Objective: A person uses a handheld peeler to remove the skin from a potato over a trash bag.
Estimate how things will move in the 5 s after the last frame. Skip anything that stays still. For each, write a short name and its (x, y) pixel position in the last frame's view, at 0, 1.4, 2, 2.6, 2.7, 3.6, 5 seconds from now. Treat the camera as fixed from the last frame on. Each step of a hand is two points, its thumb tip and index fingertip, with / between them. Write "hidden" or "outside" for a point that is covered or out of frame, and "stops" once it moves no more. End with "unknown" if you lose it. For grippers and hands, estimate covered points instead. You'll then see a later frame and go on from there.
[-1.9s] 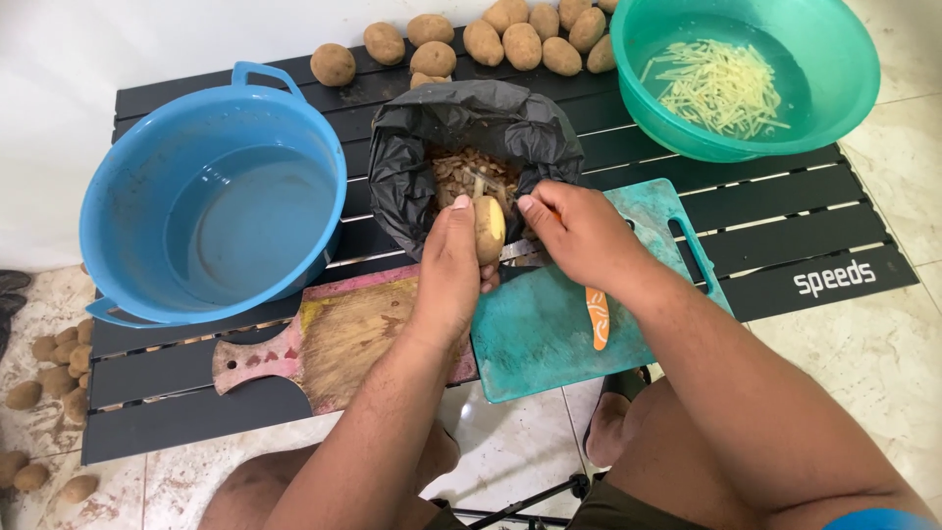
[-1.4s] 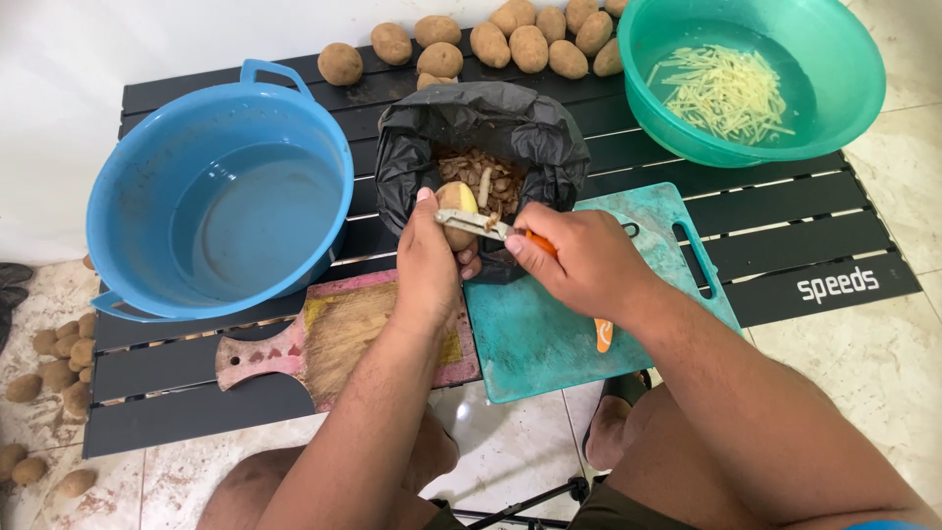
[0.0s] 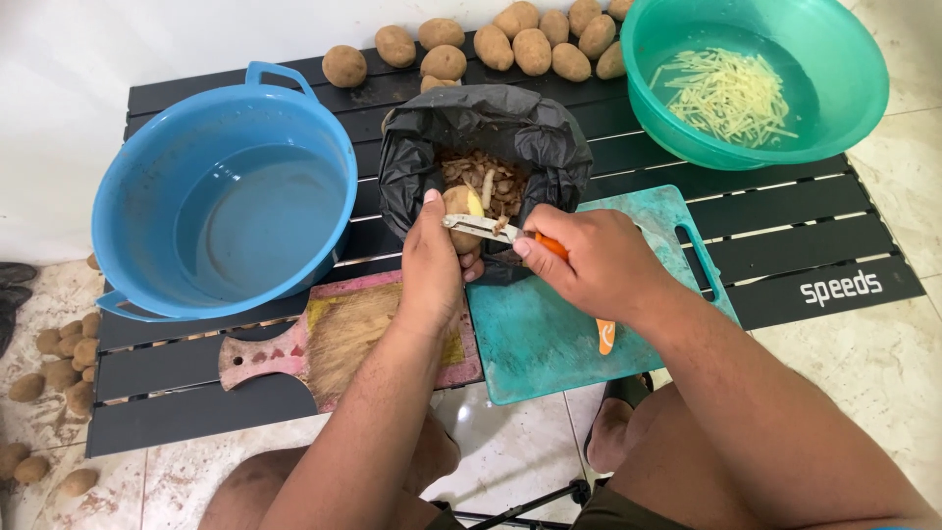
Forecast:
partly peeled potato: (462, 216) (477, 227) (463, 215) (457, 215) (457, 214) (467, 220) (493, 233)
orange-handled metal peeler: (512, 234) (534, 206) (530, 190) (507, 230) (507, 228) (528, 205) (528, 202)
left hand: (434, 195)/(474, 210) (447, 198)/(480, 226) (431, 188)/(468, 206) (428, 193)/(467, 207) (429, 193)/(467, 208) (435, 196)/(470, 213) (466, 206)/(496, 223)
right hand: (524, 237)/(532, 247) (542, 209)/(548, 234) (539, 200)/(544, 202) (520, 232)/(522, 235) (520, 233)/(522, 232) (541, 213)/(544, 220) (523, 202)/(536, 214)

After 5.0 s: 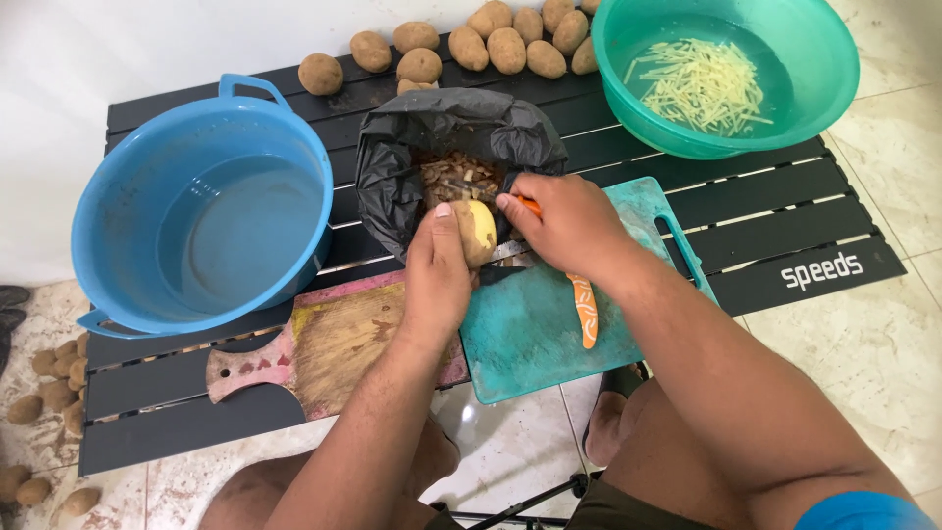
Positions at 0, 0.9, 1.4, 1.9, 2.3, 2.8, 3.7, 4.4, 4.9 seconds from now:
partly peeled potato: (474, 233) (475, 221) (442, 209) (373, 190) (387, 190) (414, 205) (439, 213) (440, 213) (453, 222)
orange-handled metal peeler: (508, 200) (508, 204) (536, 195) (531, 278) (532, 278) (491, 184) (494, 200) (483, 231) (489, 216)
left hand: (445, 207)/(477, 223) (445, 200)/(473, 202) (403, 193)/(442, 193) (328, 182)/(382, 161) (344, 178)/(395, 172) (379, 185)/(420, 193) (408, 189)/(446, 201) (406, 194)/(451, 206) (422, 195)/(460, 207)
right hand: (502, 200)/(516, 212) (518, 212)/(503, 192) (545, 224)/(543, 207) (541, 288)/(559, 283) (543, 291)/(549, 285) (496, 198)/(485, 196) (506, 206)/(489, 195) (487, 238)/(493, 235) (490, 225)/(500, 229)

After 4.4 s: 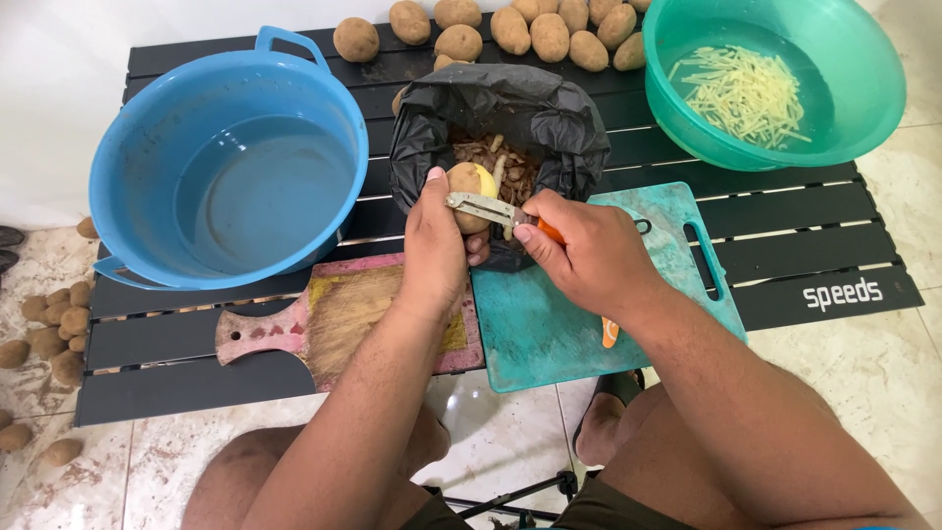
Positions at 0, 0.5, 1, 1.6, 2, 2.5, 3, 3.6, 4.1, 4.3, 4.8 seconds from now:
partly peeled potato: (471, 196) (483, 206) (490, 208) (458, 197) (459, 197) (474, 206) (471, 195) (446, 181) (455, 190) (450, 191) (462, 198)
orange-handled metal peeler: (518, 218) (525, 204) (517, 174) (508, 216) (507, 206) (508, 184) (526, 165) (553, 203) (553, 177) (532, 201) (514, 222)
left hand: (439, 173)/(482, 190) (456, 175)/(490, 193) (459, 180)/(491, 201) (429, 174)/(465, 192) (432, 169)/(466, 191) (447, 181)/(477, 199) (447, 175)/(474, 179) (414, 166)/(441, 164) (411, 160)/(467, 182) (418, 167)/(461, 180) (433, 172)/(473, 187)
right hand: (522, 226)/(527, 224) (526, 213)/(534, 218) (519, 177)/(521, 190) (517, 218)/(523, 225) (510, 215)/(521, 215) (507, 190)/(521, 200) (532, 179)/(527, 158) (558, 222)/(553, 212) (561, 185)/(550, 191) (540, 208)/(534, 211) (511, 226)/(524, 229)

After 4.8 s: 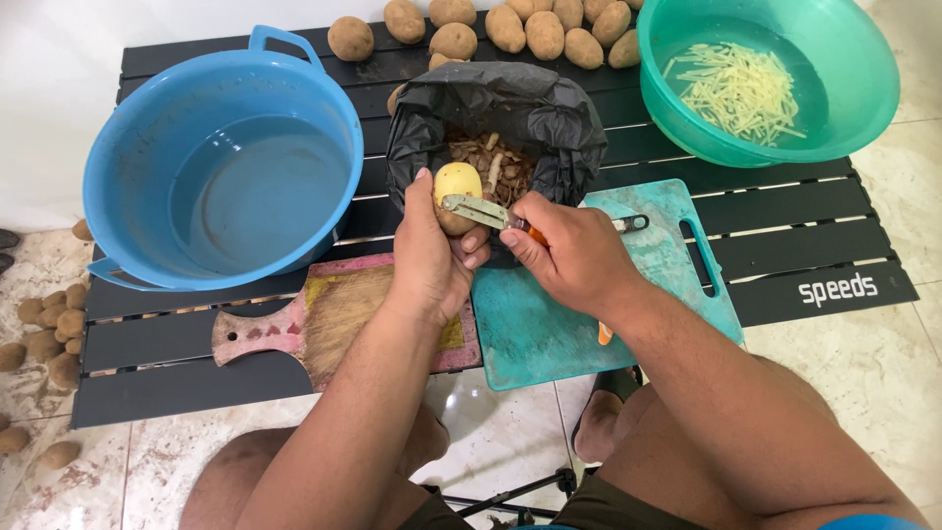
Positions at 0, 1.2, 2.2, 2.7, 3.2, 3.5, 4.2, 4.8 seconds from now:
orange-handled metal peeler: (509, 221) (517, 211) (524, 191) (532, 175) (533, 176) (529, 182) (530, 190) (507, 223)
left hand: (428, 171)/(469, 187) (444, 170)/(481, 185) (432, 169)/(473, 183) (447, 168)/(477, 162) (445, 171)/(478, 157) (441, 169)/(480, 155) (427, 172)/(463, 179) (421, 176)/(465, 180)
right hand: (506, 225)/(520, 228) (512, 217)/(528, 226) (517, 199)/(530, 211) (535, 188)/(524, 171) (536, 188)/(527, 168) (531, 197)/(525, 177) (537, 195)/(527, 195) (515, 224)/(514, 227)

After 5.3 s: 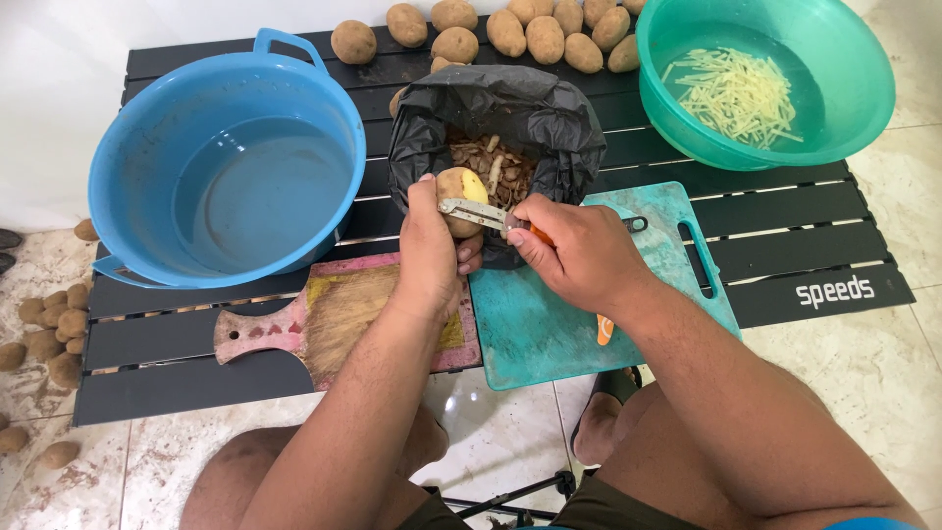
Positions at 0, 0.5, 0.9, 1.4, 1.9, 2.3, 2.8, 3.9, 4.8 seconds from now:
partly peeled potato: (461, 200) (464, 204) (472, 209) (478, 215) (475, 214) (486, 215) (471, 203) (475, 199) (462, 198)
orange-handled metal peeler: (506, 222) (507, 215) (511, 212) (514, 202) (511, 198) (525, 190) (524, 172) (537, 170) (519, 214)
left hand: (434, 177)/(470, 194) (442, 177)/(473, 192) (443, 182)/(477, 198) (449, 184)/(480, 206) (446, 185)/(475, 212) (462, 186)/(492, 212) (444, 175)/(483, 198) (449, 166)/(490, 194) (437, 165)/(479, 185)
right hand: (512, 227)/(517, 227) (513, 225)/(520, 226) (514, 220)/(522, 224) (517, 209)/(528, 220) (515, 203)/(523, 222) (518, 188)/(524, 210) (529, 186)/(521, 165) (537, 182)/(532, 159) (522, 219)/(524, 226)

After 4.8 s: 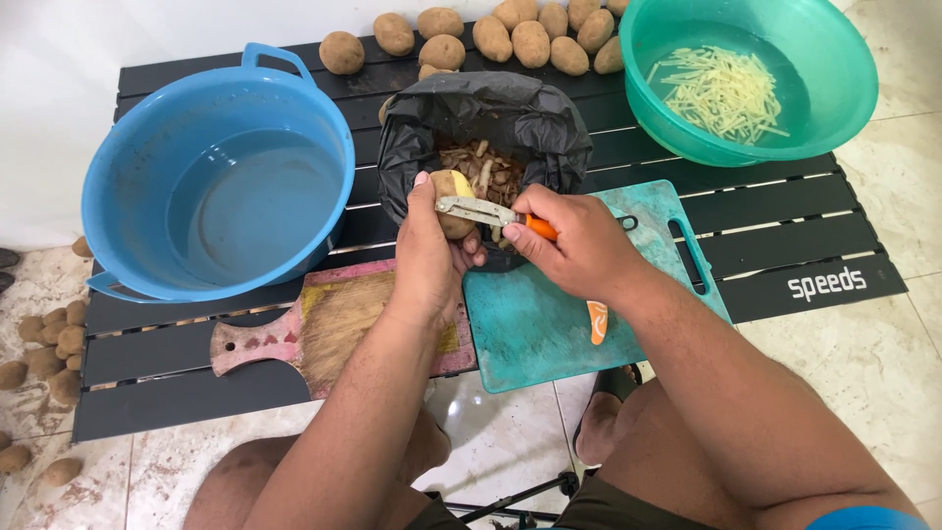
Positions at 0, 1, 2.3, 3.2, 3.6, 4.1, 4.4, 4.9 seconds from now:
partly peeled potato: (452, 203) (458, 207) (473, 215) (476, 213) (468, 209) (453, 203) stops
orange-handled metal peeler: (508, 218) (504, 223) (508, 210) (519, 176) (525, 174) (522, 195) (531, 179) (498, 224)
left hand: (425, 171)/(468, 190) (430, 178)/(472, 192) (445, 180)/(479, 207) (454, 185)/(484, 203) (443, 181)/(477, 194) (423, 177)/(469, 188) (418, 168)/(471, 178) (414, 178)/(464, 196)
right hand: (511, 222)/(514, 229) (510, 224)/(516, 236) (508, 210)/(522, 233) (514, 184)/(520, 189) (528, 190)/(522, 172) (527, 215)/(524, 196) (535, 196)/(531, 188) (505, 230)/(510, 229)

